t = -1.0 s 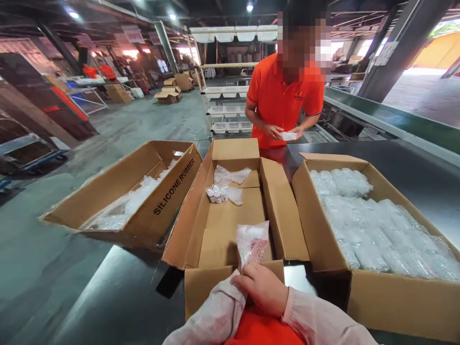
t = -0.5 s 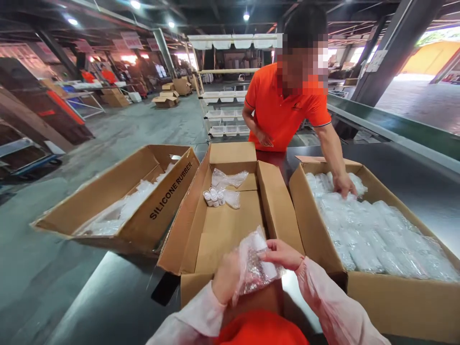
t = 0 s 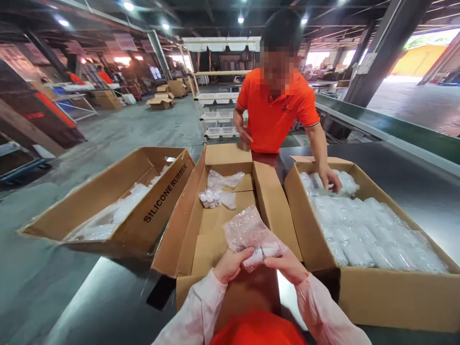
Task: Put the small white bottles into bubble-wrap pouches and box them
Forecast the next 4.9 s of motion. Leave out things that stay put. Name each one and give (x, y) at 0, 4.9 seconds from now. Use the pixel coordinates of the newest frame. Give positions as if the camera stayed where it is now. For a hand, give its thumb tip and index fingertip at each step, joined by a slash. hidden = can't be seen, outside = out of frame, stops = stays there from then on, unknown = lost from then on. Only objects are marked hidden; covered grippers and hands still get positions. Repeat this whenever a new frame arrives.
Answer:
right hand: (263, 262)/(256, 241) (213, 235)/(209, 225)

